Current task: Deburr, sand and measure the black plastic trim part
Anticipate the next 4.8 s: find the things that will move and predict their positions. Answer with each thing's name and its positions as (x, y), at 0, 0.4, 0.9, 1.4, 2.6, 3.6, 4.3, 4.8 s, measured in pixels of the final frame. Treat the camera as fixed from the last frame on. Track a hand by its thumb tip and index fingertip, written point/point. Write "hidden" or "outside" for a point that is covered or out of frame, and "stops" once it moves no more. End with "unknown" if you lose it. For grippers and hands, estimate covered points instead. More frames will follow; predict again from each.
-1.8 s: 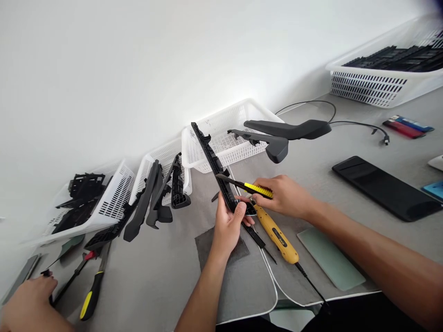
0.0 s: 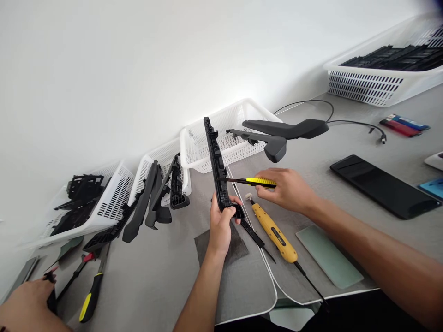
yellow and black utility knife: (252, 182) (254, 178) (254, 180) hidden (249, 190) (252, 187) (252, 192) (255, 185)
left hand: (235, 207)/(232, 197) (236, 207)/(233, 198) (236, 206)/(232, 196) (231, 203)/(228, 197) (240, 199)/(230, 188) (236, 200)/(229, 195) stops

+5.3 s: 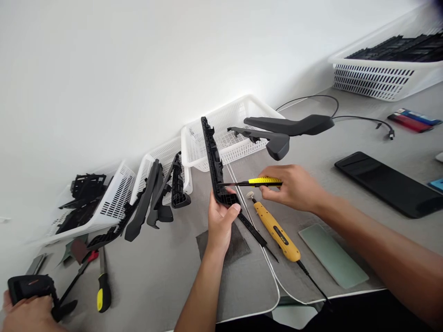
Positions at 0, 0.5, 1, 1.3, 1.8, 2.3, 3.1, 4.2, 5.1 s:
long black plastic trim part: (214, 160) (213, 161) (212, 161) (212, 161) (210, 161) (210, 160) (208, 161) (210, 160) (209, 174)
left hand: (240, 203)/(229, 192) (238, 202)/(225, 190) (232, 200)/(222, 190) (228, 200)/(219, 187) (227, 199)/(218, 187) (227, 199)/(217, 191) (226, 199)/(216, 189) (233, 199)/(217, 185) (225, 201)/(228, 192)

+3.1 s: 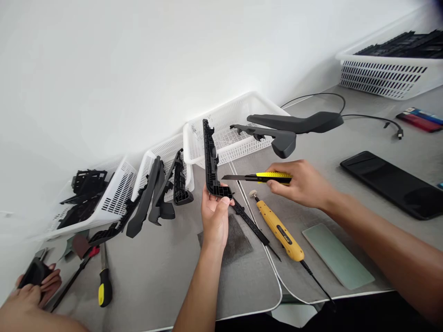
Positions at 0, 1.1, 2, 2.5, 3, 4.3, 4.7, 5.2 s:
long black plastic trim part: (210, 158) (212, 157) (212, 171) (178, 185) hidden (232, 252) (232, 252) (219, 249)
yellow and black utility knife: (261, 177) (259, 180) (257, 180) (261, 177) (256, 186) (268, 173) (268, 179) (268, 181)
left hand: (229, 196)/(218, 187) (236, 197)/(219, 183) (227, 199)/(230, 190) (248, 202)/(238, 197) unknown
right hand: (269, 184)/(269, 187) (267, 184)/(265, 185) (263, 186)/(262, 187) (266, 181)/(267, 187) (261, 190)/(262, 194) (264, 175)/(287, 180) (264, 179)/(285, 183) (262, 183)/(286, 187)

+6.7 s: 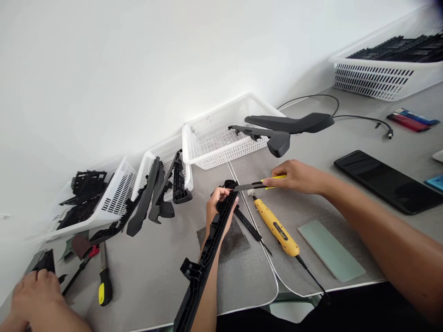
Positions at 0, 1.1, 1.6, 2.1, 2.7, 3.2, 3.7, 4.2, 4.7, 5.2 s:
yellow and black utility knife: (265, 183) (266, 182) (267, 177) (267, 176) (260, 190) (259, 185) (258, 186) (253, 195) (250, 214) (255, 194)
right hand: (258, 181)/(283, 186) (260, 182)/(283, 186) (260, 179)/(283, 183) (261, 178)/(282, 183) (256, 194)/(275, 196) (256, 188)/(274, 192) (252, 191)/(273, 194) (249, 200)/(268, 202) (251, 214)/(269, 212) (253, 197)/(272, 199)

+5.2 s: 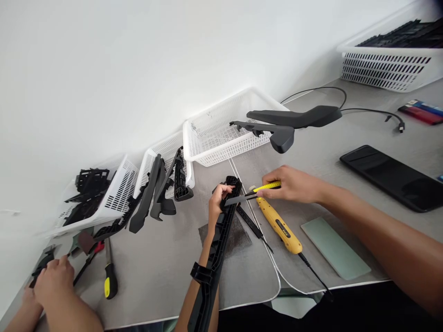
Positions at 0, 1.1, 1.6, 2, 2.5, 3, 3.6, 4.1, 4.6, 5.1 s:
long black plastic trim part: (219, 246) (220, 247) (221, 247) (222, 248) (225, 249) (228, 250) (229, 251) (221, 248) (225, 249) (225, 248)
yellow and black utility knife: (257, 192) (259, 188) (260, 188) (261, 188) (261, 188) (264, 185) (254, 209) (252, 207) (250, 205) (255, 183)
right hand: (255, 194)/(274, 196) (257, 190)/(279, 192) (259, 190)/(281, 189) (261, 190)/(282, 188) (263, 190)/(282, 187) (264, 189)/(282, 188) (254, 209)/(274, 206) (253, 209)/(271, 208) (250, 208)/(268, 207) (254, 184)/(272, 188)

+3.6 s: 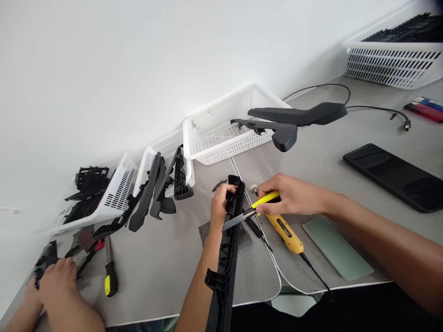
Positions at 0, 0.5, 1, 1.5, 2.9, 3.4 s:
yellow and black utility knife: (255, 207) (253, 205) (251, 204) (256, 181) (259, 170) (261, 171)
left hand: (235, 197)/(234, 194) (237, 197)/(233, 193) (235, 198)/(233, 193) (237, 196)/(233, 193) (232, 192)/(227, 190) (230, 190)/(225, 190)
right hand: (255, 207)/(275, 204) (253, 208)/(272, 206) (251, 207)/(269, 205) (254, 182)/(273, 186) (266, 174)/(261, 172) (266, 173)/(265, 172)

